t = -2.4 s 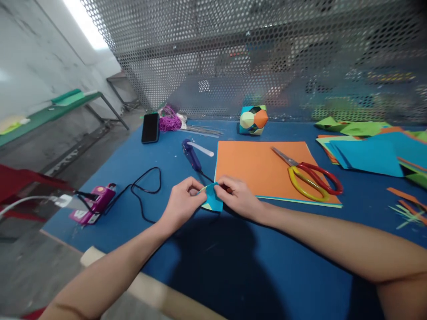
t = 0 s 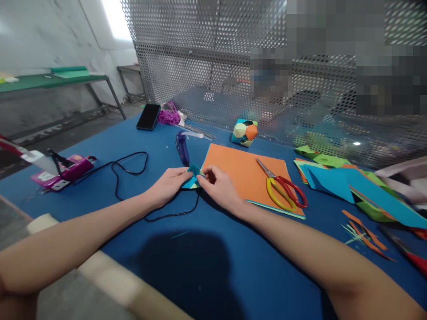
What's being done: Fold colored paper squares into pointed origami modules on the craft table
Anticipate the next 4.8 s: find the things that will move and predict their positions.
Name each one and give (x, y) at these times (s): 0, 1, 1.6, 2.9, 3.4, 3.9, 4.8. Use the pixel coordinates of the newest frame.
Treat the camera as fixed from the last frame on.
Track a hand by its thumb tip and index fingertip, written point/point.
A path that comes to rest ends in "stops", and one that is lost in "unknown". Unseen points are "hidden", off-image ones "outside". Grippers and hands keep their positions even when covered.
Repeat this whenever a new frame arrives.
blue and pale green origami module: (193, 178) (197, 175) (238, 164) stops
left hand: (196, 174)/(197, 181) (197, 177)/(199, 161) (204, 211)/(213, 202) (196, 183)/(199, 187) (197, 181)/(198, 187) unknown
right hand: (198, 175)/(203, 178) (203, 172)/(201, 174) (260, 184)/(247, 171) (289, 209)/(288, 208) (291, 209)/(289, 211) (285, 214)/(285, 214) (215, 151)/(210, 152)

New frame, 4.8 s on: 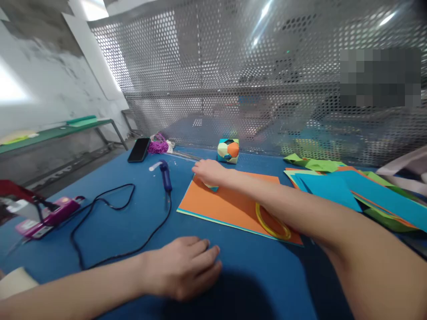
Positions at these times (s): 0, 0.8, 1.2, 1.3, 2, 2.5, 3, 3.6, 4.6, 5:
stack of blue and green paper squares: (325, 188) (325, 188) (325, 188) (325, 188) (325, 188) (325, 188) (317, 175) (320, 173) (329, 168) (331, 167)
left hand: (213, 273)/(218, 267) (213, 270)/(214, 268) (208, 265)/(219, 263) (202, 262)/(220, 262) (237, 308)/(248, 295) outside outside (294, 207)/(291, 209) (297, 182)/(293, 183) (296, 178)/(293, 182)
right hand: (200, 174)/(197, 176) (195, 160)/(189, 158) (290, 157)/(276, 151) (349, 159)/(331, 151) (327, 199)/(319, 203) (310, 196)/(313, 195) (302, 186)/(297, 184) (303, 184)/(298, 182) (332, 169)/(326, 168) (335, 168)/(328, 168)

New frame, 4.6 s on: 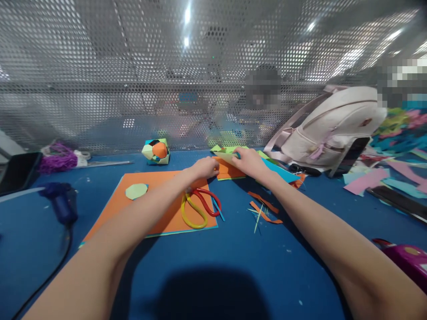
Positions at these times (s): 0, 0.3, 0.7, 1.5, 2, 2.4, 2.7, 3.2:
small orange paper square: (229, 171) (229, 171) (230, 168) (224, 170) (220, 168) (192, 180) (182, 252) (158, 238)
stack of blue and green paper squares: (230, 157) (230, 156) (230, 152) (232, 161) (230, 161) (226, 171) stops
left hand: (217, 172)/(216, 173) (216, 169)/(216, 173) (216, 172)/(218, 174) (216, 170)/(218, 173) (211, 168)/(213, 171) (168, 178)/(175, 181) (136, 246)/(145, 258) (112, 247)/(120, 252)
right hand: (235, 157)/(233, 156) (236, 156)/(234, 156) (237, 152)/(236, 151) (230, 169)/(225, 171) (229, 169)/(225, 171) (216, 177)/(213, 171) (211, 181)/(213, 179) (190, 222)/(175, 205)

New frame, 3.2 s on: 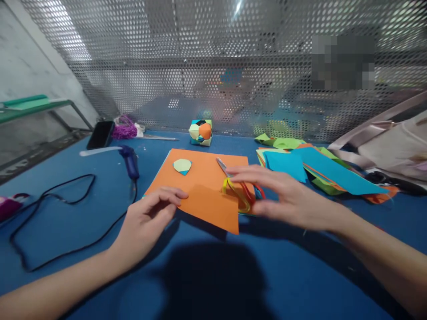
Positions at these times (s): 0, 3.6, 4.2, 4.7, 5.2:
small orange paper square: (210, 207) (209, 226) stops
thin blue paper strip: hidden (120, 267) (120, 267) (122, 253) (126, 247)
right hand: (245, 201)/(228, 182) (144, 270)/(147, 265) (155, 268)/(160, 276) (181, 286)/(179, 289) (134, 243)/(134, 250)

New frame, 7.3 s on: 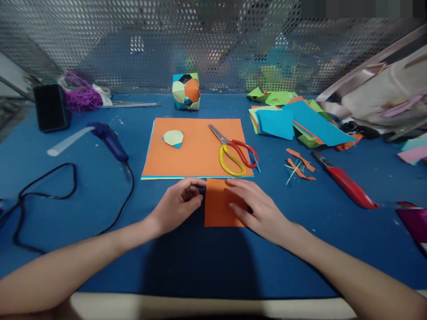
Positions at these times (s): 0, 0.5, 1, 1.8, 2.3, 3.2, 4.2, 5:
small orange paper square: (224, 203) (227, 214) (226, 214) (223, 218) (222, 218) stops
left hand: (203, 197)/(207, 187) (208, 202)/(213, 187) (206, 199)/(215, 194) (200, 199)/(206, 203) (199, 199)/(204, 204) (196, 197)/(199, 203) stops
right hand: (234, 205)/(224, 190) (238, 198)/(232, 192) (239, 200)/(237, 202) (239, 214)/(227, 212) (239, 222)/(222, 218) (236, 223)/(221, 220) (235, 227)/(220, 221) (233, 229)/(221, 225)

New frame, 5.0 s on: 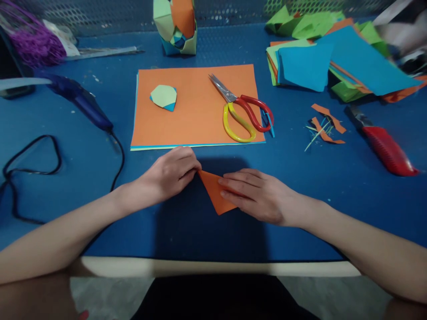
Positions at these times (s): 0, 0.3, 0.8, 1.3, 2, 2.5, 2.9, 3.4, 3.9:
left hand: (197, 167)/(200, 173) (192, 162)/(195, 164) (205, 200)/(216, 187) (203, 198)/(211, 187) (203, 199)/(212, 188) (211, 194)/(213, 181) (217, 200)/(212, 181) (217, 204)/(213, 181) (218, 205)/(217, 188)
right hand: (236, 200)/(222, 196) (236, 199)/(221, 195) (233, 202)/(222, 197) (233, 202)/(219, 195) (233, 200)/(219, 194) (236, 201)/(222, 196) (241, 202)/(226, 198) (249, 192)/(247, 196) (245, 211)/(231, 193)

